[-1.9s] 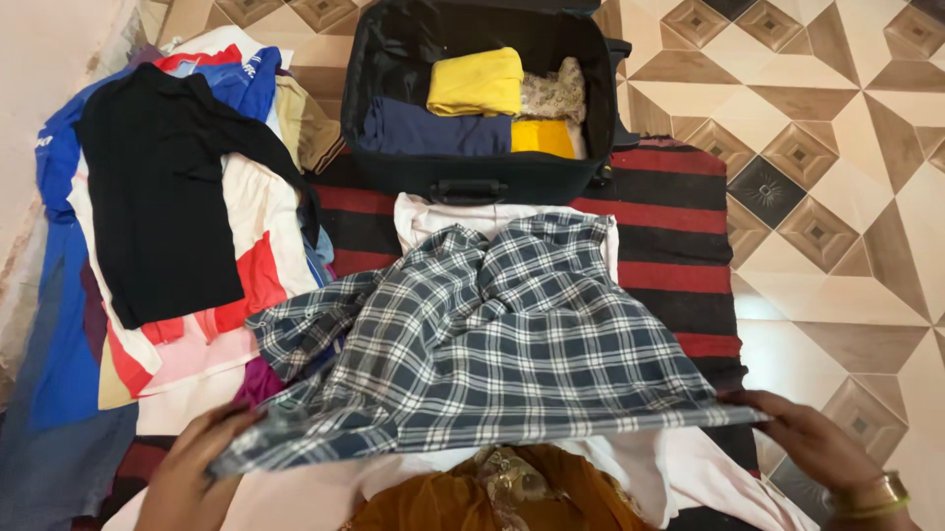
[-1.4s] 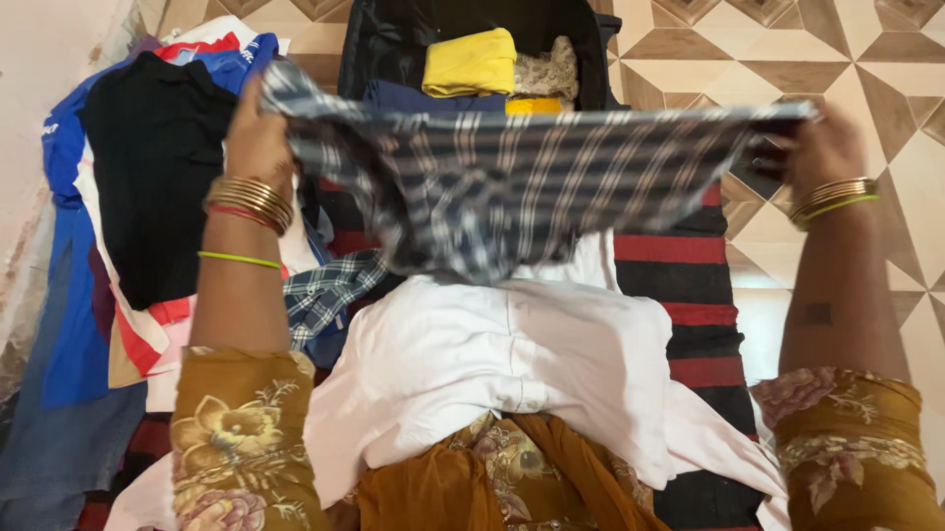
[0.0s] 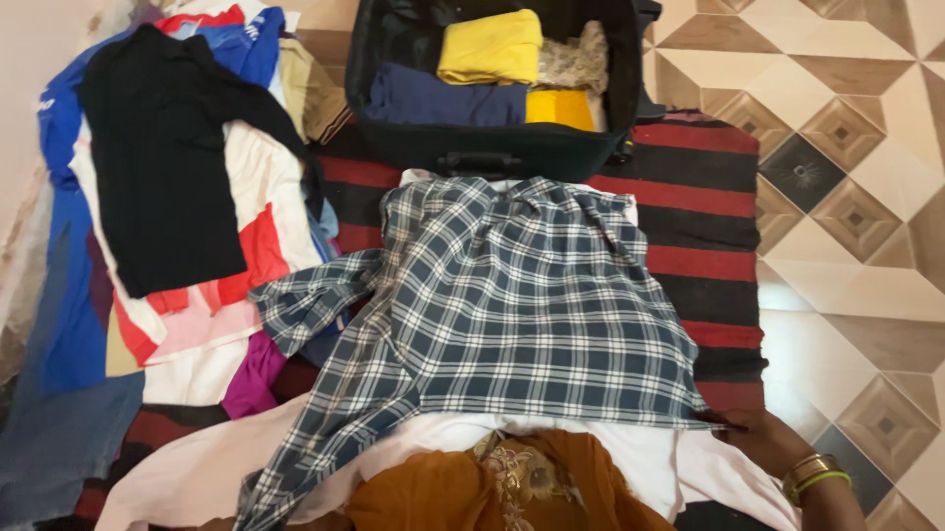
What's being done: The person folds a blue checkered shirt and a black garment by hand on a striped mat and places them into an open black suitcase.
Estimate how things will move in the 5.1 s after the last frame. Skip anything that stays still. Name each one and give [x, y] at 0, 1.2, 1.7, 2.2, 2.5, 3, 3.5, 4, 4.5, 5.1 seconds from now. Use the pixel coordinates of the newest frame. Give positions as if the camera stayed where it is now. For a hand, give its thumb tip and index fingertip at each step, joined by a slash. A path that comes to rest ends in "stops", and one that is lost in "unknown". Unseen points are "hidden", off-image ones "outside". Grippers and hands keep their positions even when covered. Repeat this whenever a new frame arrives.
blue and white checkered shirt: [524, 313] [502, 313] [491, 312] [495, 320] [496, 320] [491, 313] [503, 304] [509, 315] [501, 318] [497, 308]
left hand: [326, 484]/[312, 424] [472, 526]/[463, 440] outside/[452, 440] [466, 528]/[448, 432] [437, 511]/[414, 411] [391, 390]/[369, 296] [363, 368]/[345, 350] [382, 387]/[374, 353] [360, 385]/[346, 355] [351, 363]/[345, 351]
right hand: [718, 432]/[710, 422] [557, 332]/[543, 304] [424, 415]/[407, 368] [396, 452]/[363, 391] [397, 462]/[362, 401] [459, 353]/[455, 329] [552, 290]/[541, 288] [740, 268]/[743, 268] [810, 298]/[797, 293] [644, 324]/[637, 319]

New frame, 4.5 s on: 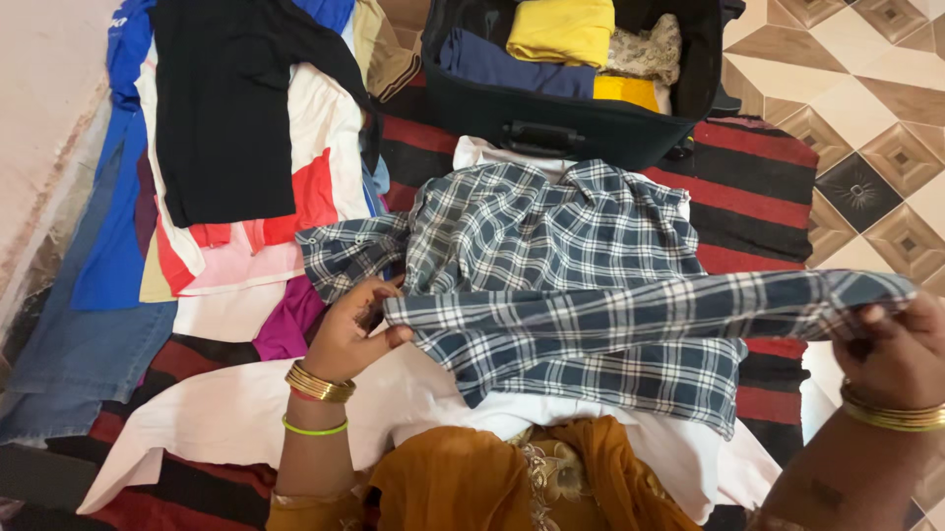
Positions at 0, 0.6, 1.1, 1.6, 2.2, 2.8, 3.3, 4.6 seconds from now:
blue and white checkered shirt: [558, 292] [551, 283] [540, 278] [549, 278] [554, 274] [562, 289] [556, 274] [557, 276]
left hand: [414, 334]/[402, 302] [400, 313]/[395, 301] [393, 310]/[391, 305] [395, 318]/[393, 310] [397, 338]/[396, 310] [401, 307]/[401, 300] [425, 264]/[412, 248] [496, 402]/[506, 371]
right hand: [875, 320]/[860, 314] [694, 322]/[686, 318] [640, 289]/[652, 278] [626, 294]/[613, 275] [727, 305]/[728, 284] [753, 310]/[742, 297] [676, 259]/[683, 260] [630, 328]/[625, 286]

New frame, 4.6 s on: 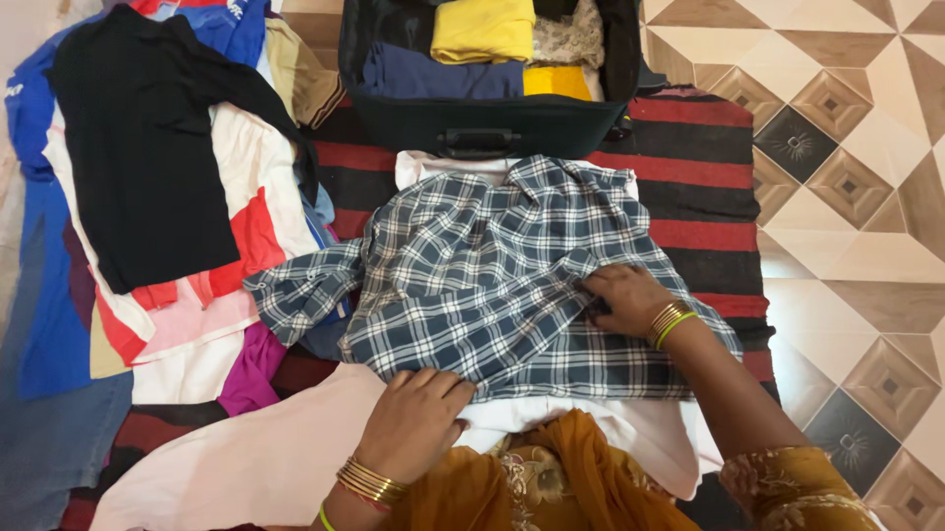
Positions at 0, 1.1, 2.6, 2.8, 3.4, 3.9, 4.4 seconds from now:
blue and white checkered shirt: [509, 283] [511, 282] [508, 286] [507, 284] [504, 286] [509, 334] [512, 338]
left hand: [466, 425]/[470, 392] [422, 428]/[434, 387] [397, 386]/[419, 353] [396, 386]/[419, 352] [404, 401]/[429, 371] [398, 504]/[436, 462] [425, 454]/[438, 381]
right hand: [593, 320]/[581, 279] [612, 333]/[606, 294] [616, 390]/[593, 324] [616, 371]/[593, 321] [622, 348]/[609, 317] [650, 447]/[615, 391] [666, 308]/[683, 296]

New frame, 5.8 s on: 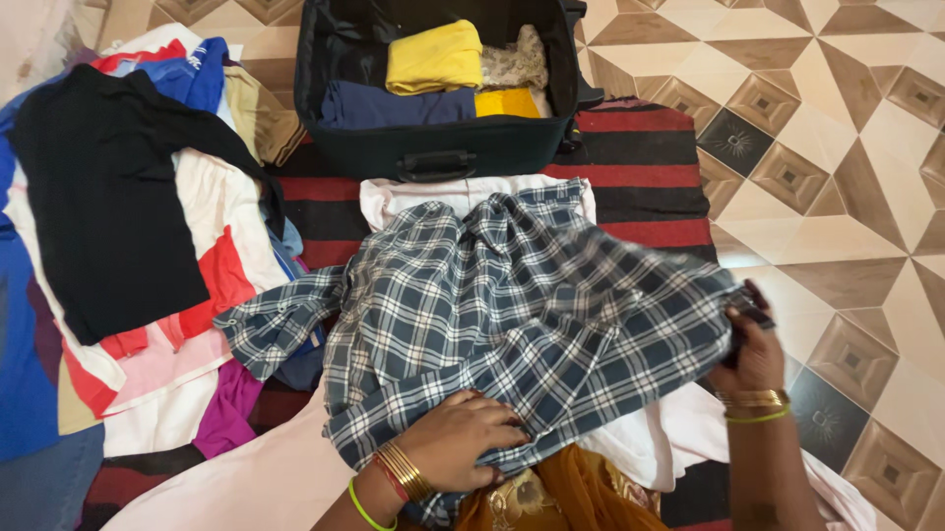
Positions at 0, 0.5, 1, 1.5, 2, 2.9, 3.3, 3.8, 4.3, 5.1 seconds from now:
blue and white checkered shirt: [495, 336] [495, 342] [486, 345] [493, 340] [487, 323] [477, 313] [479, 308] [482, 314] [488, 324] [498, 328]
left hand: [492, 479]/[522, 441] [493, 486]/[524, 445] [373, 306]/[370, 285] [355, 300]/[331, 280] [346, 284]/[333, 270] [299, 263]/[283, 262] [298, 273]/[284, 265] [271, 248]/[260, 246] [259, 249]/[247, 237] [368, 228]/[357, 207]
right hand: [729, 314]/[732, 292] [711, 401]/[707, 386] [689, 288]/[703, 281] [608, 234]/[613, 239] [560, 203]/[555, 178] [636, 152]/[636, 139] [611, 160]/[618, 144] [603, 221]/[606, 196] [585, 251]/[588, 231] [600, 270]/[595, 256]

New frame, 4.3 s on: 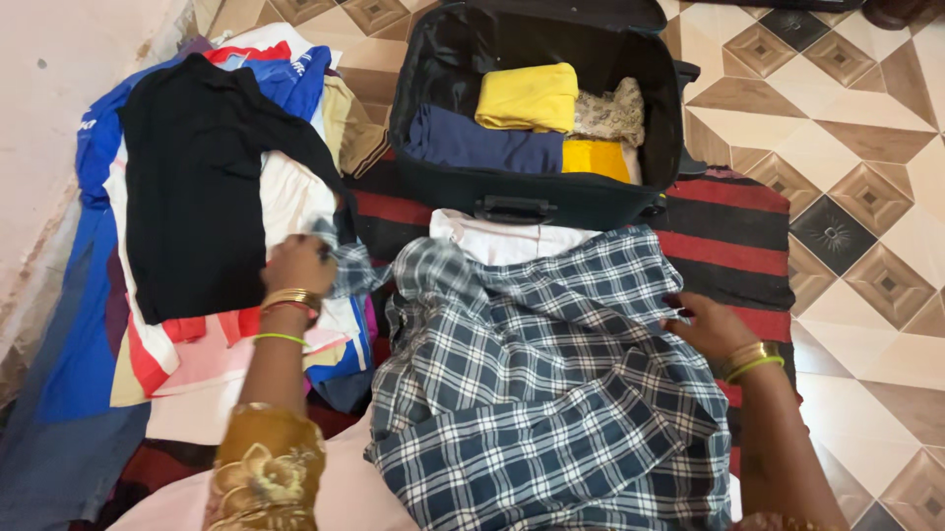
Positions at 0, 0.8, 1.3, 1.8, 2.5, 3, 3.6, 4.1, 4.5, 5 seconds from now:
blue and white checkered shirt: [546, 381] [555, 386] [551, 378] [539, 379] [548, 386] [558, 387] [572, 398] stops
left hand: [333, 261]/[324, 246] [441, 258]/[434, 234] [490, 357]/[504, 330] [474, 339]/[466, 323] [406, 317]/[405, 292] [505, 322]/[505, 271] [536, 309]/[528, 300] [531, 291]/[520, 291] [517, 286]/[521, 275] [527, 304]/[529, 289]
right hand: [662, 323]/[666, 300] [680, 352]/[675, 334] [456, 281]/[468, 262] [493, 191]/[493, 189] [561, 280]/[554, 285] [601, 294]/[603, 294] [579, 311]/[576, 282] [609, 274]/[609, 261] [568, 358]/[574, 348] [669, 278]/[685, 271]

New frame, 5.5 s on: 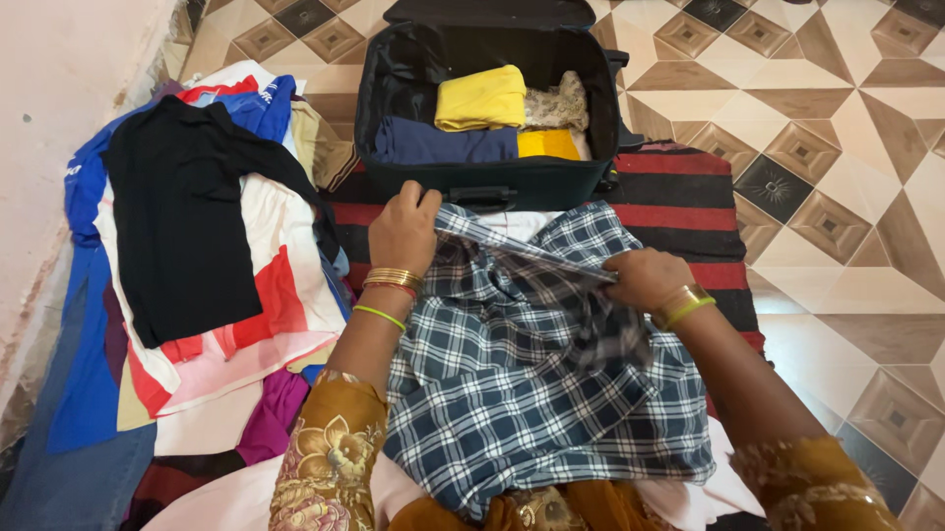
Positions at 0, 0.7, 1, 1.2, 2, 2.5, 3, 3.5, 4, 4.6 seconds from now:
blue and white checkered shirt: [534, 361] [541, 360] [543, 371] [548, 367] [534, 366] [529, 364] [530, 364] [520, 366] [534, 360] [515, 353]
left hand: [425, 215]/[434, 202] [490, 258]/[483, 253] [522, 281]/[524, 275] [480, 247]/[474, 248] [434, 281]/[432, 274] [407, 268]/[418, 265] [403, 284]/[397, 273] [360, 326]/[357, 330] [453, 259]/[440, 250] [453, 264]/[456, 251]
right hand: [608, 283]/[608, 269] [690, 73]/[676, 51] [718, 150]/[718, 127] [754, 201]/[754, 178] [662, 272]/[650, 247] [616, 372]/[608, 369] [638, 374]/[614, 361] [633, 406]/[625, 386] [636, 341]/[634, 328] [530, 255]/[511, 231]

